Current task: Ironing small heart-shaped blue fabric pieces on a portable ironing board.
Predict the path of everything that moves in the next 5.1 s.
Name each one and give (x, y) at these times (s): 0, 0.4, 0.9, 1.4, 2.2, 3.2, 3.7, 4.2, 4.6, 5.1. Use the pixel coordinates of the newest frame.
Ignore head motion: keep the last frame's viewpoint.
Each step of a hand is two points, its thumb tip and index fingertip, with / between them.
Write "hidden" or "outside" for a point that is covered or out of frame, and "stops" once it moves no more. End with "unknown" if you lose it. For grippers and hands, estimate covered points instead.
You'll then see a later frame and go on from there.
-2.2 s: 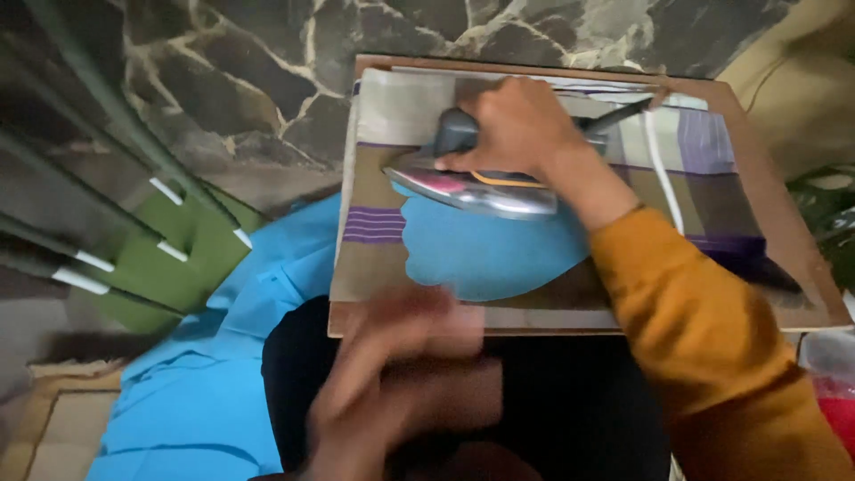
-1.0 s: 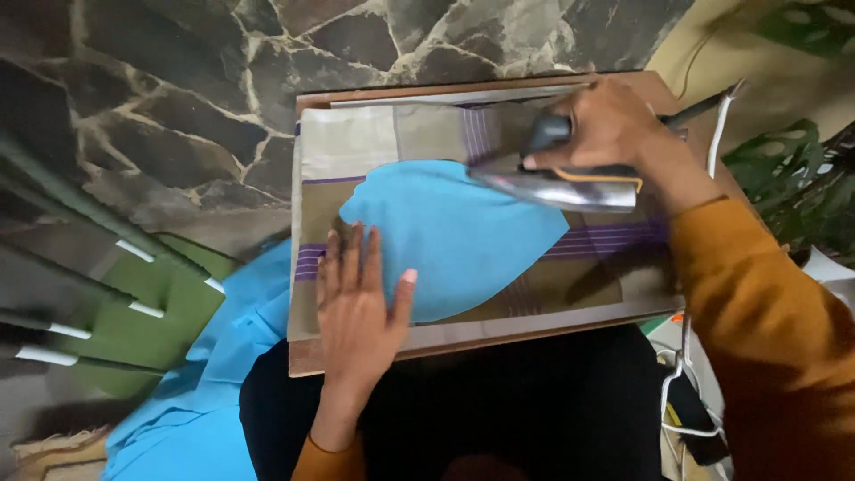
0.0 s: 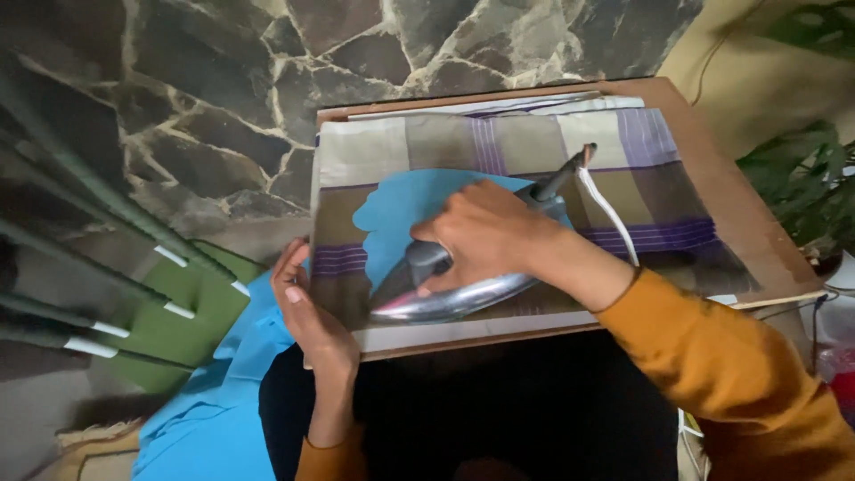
gray electric iron: (468, 267) (559, 235) (539, 162) (582, 144) (581, 138) hidden hidden hidden hidden hidden
blue scalloped fabric piece: (421, 214) (421, 214) (421, 214) (421, 214) (461, 245) hidden hidden (235, 472) outside outside
left hand: (289, 286)/(311, 244) (403, 270)/(389, 242) (420, 273)/(382, 238) (420, 280)/(384, 244) (406, 277)/(368, 243) (444, 437)/(429, 411) outside/(292, 405) outside outside outside
right hand: (431, 293)/(439, 249) (517, 260)/(539, 226) (486, 164)/(520, 125) (531, 133)/(570, 96) (421, 189)/(410, 175) unknown

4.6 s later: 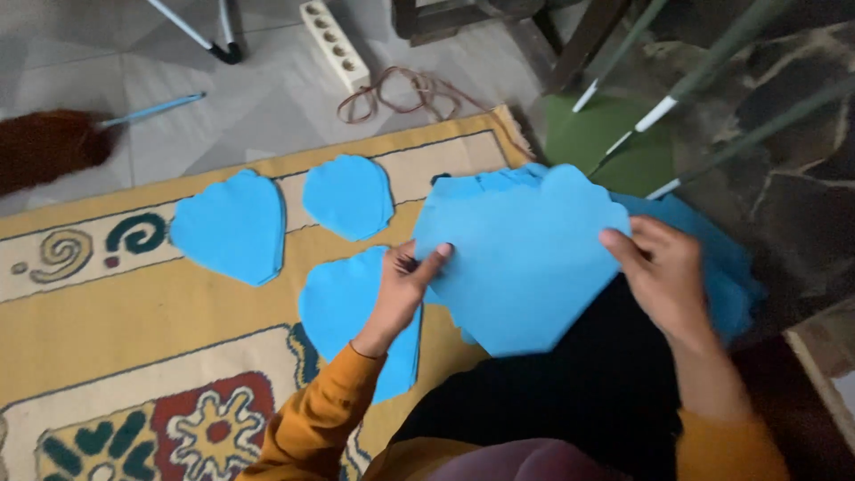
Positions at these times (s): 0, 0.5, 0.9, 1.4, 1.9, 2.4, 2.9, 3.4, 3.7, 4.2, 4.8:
blue scalloped fabric piece: (524, 257) (406, 309) (370, 329) (367, 330) (365, 326) stops
blue scalloped fabric piece: (473, 235) (473, 235) (473, 235) (473, 235) (473, 235) (473, 235) (488, 243) (717, 295) (770, 475) (722, 366) (626, 357)
left hand: (449, 249)/(443, 272) (352, 272)/(354, 292) (330, 307)/(331, 311) (324, 317)/(326, 307) (321, 315)/(321, 307) (466, 329)/(474, 312) (488, 299)/(498, 270) (620, 302)/(676, 257) (742, 459)/(846, 424) (644, 258)/(713, 235) (295, 314)/(285, 299)
right hand: (602, 239)/(608, 234) (467, 270)/(471, 273) (417, 301)/(429, 291) (418, 320)/(417, 318) (419, 313)/(415, 301) (509, 268)/(509, 258) (577, 339)/(575, 329) (629, 385)/(662, 354) (670, 429)/(694, 368) (678, 415)/(676, 405) (663, 405)/(660, 408)

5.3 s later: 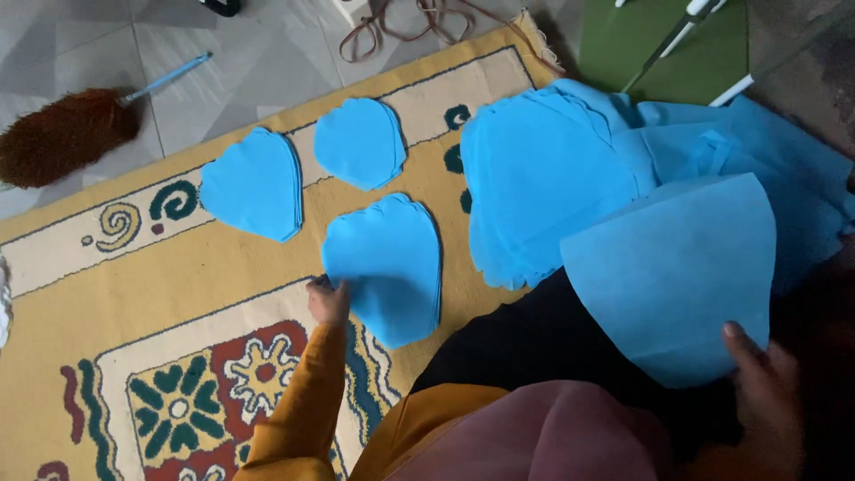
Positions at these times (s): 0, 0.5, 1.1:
left hand: (345, 281)/(321, 282) (352, 274)/(334, 275) (345, 266)/(346, 271)

